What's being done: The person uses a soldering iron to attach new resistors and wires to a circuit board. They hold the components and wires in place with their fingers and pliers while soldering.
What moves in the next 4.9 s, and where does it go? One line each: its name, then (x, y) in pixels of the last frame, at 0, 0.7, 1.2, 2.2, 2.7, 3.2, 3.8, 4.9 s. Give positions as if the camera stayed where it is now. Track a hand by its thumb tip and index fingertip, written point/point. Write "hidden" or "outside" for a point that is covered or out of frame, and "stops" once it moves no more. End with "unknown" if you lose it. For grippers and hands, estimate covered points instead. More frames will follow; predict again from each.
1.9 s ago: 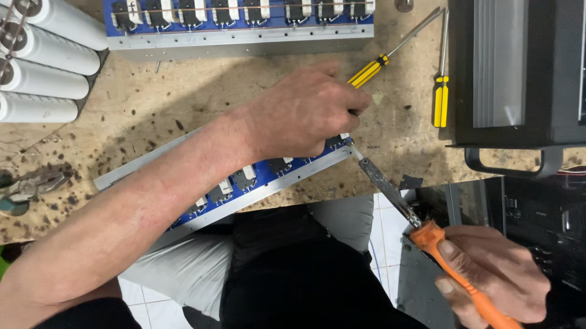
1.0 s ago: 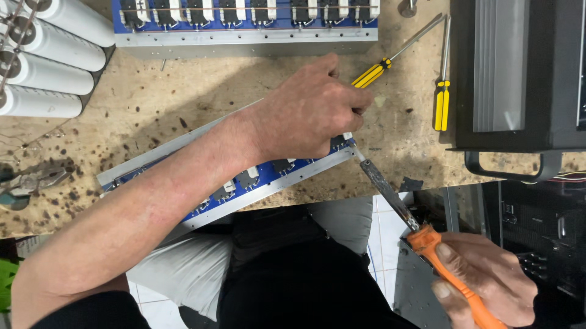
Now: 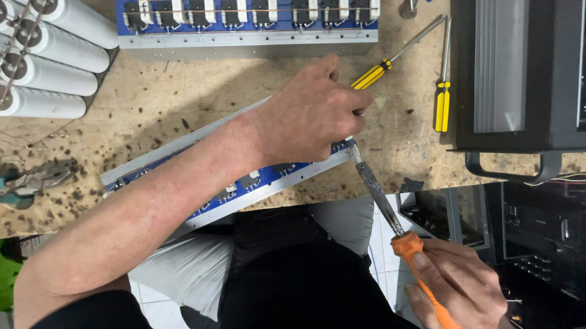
orange-handled soldering iron: (407, 245) (408, 245) (413, 252) (454, 221) (446, 222) (425, 245) (394, 279) (380, 276)
blue circuit board on aluminium heatsink: (240, 180) (240, 180) (240, 180) (240, 180) (219, 176) (194, 167) (184, 160) (184, 160)
copper wire with white ceramic resistors: (254, 175) (254, 175) (254, 175) (254, 175) (236, 180) (184, 174) (177, 172) (177, 172)
left hand: (327, 125)/(329, 137) (329, 127)/(340, 131) (327, 116)/(333, 131) (237, 195)/(217, 128) (222, 230)/(207, 116) (154, 203)/(207, 109) (174, 193)/(201, 160) (252, 222)/(250, 215)
right hand: (411, 277)/(413, 256) (413, 277)/(414, 258) (416, 288)/(416, 261) (469, 259)/(469, 240) (459, 256)/(468, 234) (450, 282)/(449, 246) (419, 308)/(409, 271) (406, 305)/(397, 273)

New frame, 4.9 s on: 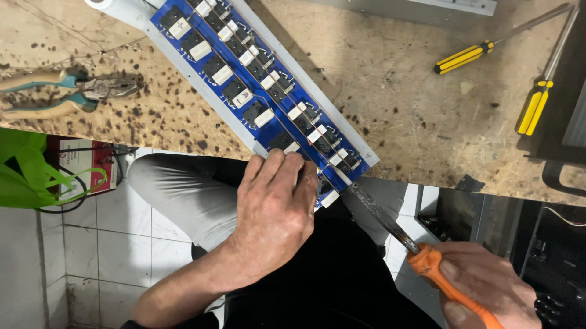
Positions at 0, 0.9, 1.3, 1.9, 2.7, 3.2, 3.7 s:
orange-handled soldering iron: (425, 260) (420, 263) (417, 268) (432, 256) (439, 242) (437, 243) (418, 261)
left hand: (310, 173)/(309, 166) (306, 175)/(309, 169) (302, 184)/(308, 173) (290, 184)/(307, 172) (297, 186)/(309, 173) (299, 182)/(308, 177) (303, 175)/(306, 176)
right hand: (448, 294)/(445, 262) (450, 327)/(448, 265) outside/(438, 274) (460, 297)/(449, 263) (480, 274)/(472, 239) (480, 272)/(469, 239) (442, 304)/(433, 266)

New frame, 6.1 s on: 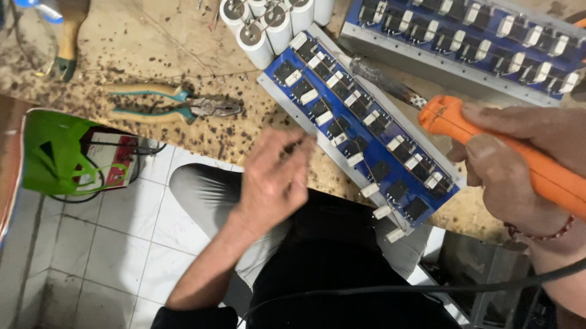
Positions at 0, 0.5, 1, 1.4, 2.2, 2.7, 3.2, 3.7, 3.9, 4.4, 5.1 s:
orange-handled soldering iron: (443, 116) (435, 123) (411, 121) (398, 119) (399, 118) (398, 124) (383, 133) (383, 135) (384, 136) (381, 148) (384, 146)
copper wire with white ceramic resistors: (348, 149) (348, 149) (342, 155) (330, 155) (331, 152) (330, 153) (327, 154) (325, 152) (324, 153) (323, 155) (315, 153)
left hand: (307, 152)/(315, 147) (316, 125)/(330, 114) (311, 125)/(319, 120) (306, 123)/(311, 113) (301, 127)/(311, 111) (296, 128)/(310, 111) (304, 120)/(310, 111) (298, 126)/(305, 109) (297, 120)/(306, 111) (297, 124)/(305, 109) (287, 121)/(297, 110)
right hand: (474, 119)/(459, 131) (480, 141)/(504, 166) (452, 145)/(445, 127) (427, 134)/(428, 129) (430, 133)/(430, 122) (428, 141)/(426, 137) (398, 153)/(395, 142) (401, 157)/(398, 141) (401, 159)/(397, 146) (392, 174)/(394, 163) (397, 172)/(398, 169)

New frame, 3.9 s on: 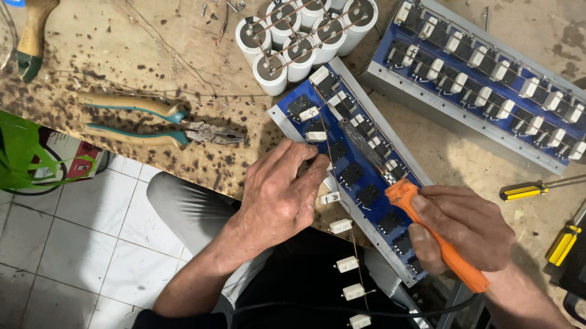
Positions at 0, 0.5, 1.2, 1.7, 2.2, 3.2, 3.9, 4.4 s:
orange-handled soldering iron: (402, 194) (392, 198) (396, 196) (400, 199) (405, 189) (418, 172) (432, 145) (501, 172)
copper wire with white ceramic resistors: (339, 210) (336, 211) (330, 212) (330, 213) (323, 212) (314, 212) (304, 213) (246, 224)
left hand: (312, 171)/(322, 161) (310, 172)/(321, 158) (301, 171)/(313, 161) (298, 178)/(315, 162) (301, 171)/(311, 163) (299, 163)/(306, 160) (281, 163)/(299, 160) (211, 177)/(222, 164)
right hand: (419, 223)/(415, 208) (401, 227)/(405, 217) (408, 229)/(407, 222) (415, 227)/(415, 214) (424, 231)/(413, 212) (439, 198)/(434, 189) (461, 182)/(441, 150) (522, 219)/(497, 180)

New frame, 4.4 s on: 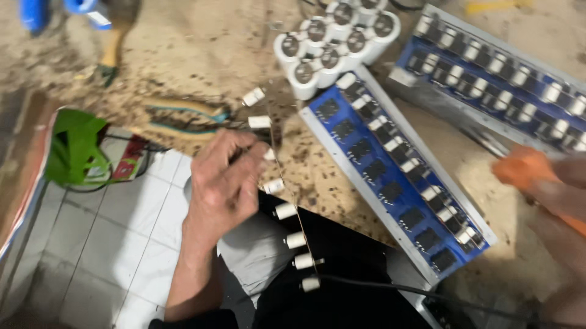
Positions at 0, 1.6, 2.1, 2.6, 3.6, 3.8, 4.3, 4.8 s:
orange-handled soldering iron: (522, 168) (487, 294) outside outside outside outside outside outside
blue circuit board on aluminium heatsink: (396, 171) (396, 171) (396, 171) (396, 171) (396, 170) (402, 168) (408, 172) (416, 174)
copper wire with white ceramic resistors: (281, 196) (232, 212) (200, 50) (218, 73) stops
left hand: (253, 157)/(262, 149) (187, 179)/(197, 170) (155, 10)/(163, 0) unknown
right hand: (546, 215)/(518, 175) outside/(476, 321) outside outside outside outside outside outside

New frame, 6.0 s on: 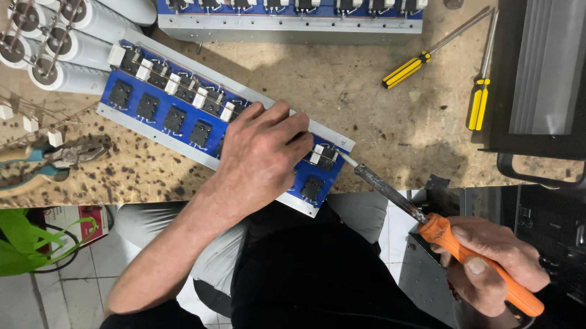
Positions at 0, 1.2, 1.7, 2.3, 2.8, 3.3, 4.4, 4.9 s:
orange-handled soldering iron: (435, 229) (424, 244) (424, 255) (416, 241) (400, 234) (396, 242) (411, 239) (407, 236)
blue circuit board on aluminium heatsink: (225, 120) (213, 128) (199, 137) (202, 137) (195, 138) stops
left hand: (280, 140)/(293, 148) (273, 156)/(283, 166) (277, 164)/(263, 192) (283, 170)/(263, 194) (278, 171)/(261, 194) (277, 170)/(259, 196) (280, 175)/(264, 195) (285, 173)/(272, 184)
right hand: (472, 258)/(467, 235) (466, 266)/(460, 249) (461, 278)/(446, 248) (454, 254)/(435, 240) (436, 249)/(425, 236) (439, 273)/(420, 234) (455, 256)/(432, 231) (451, 254)/(429, 232)

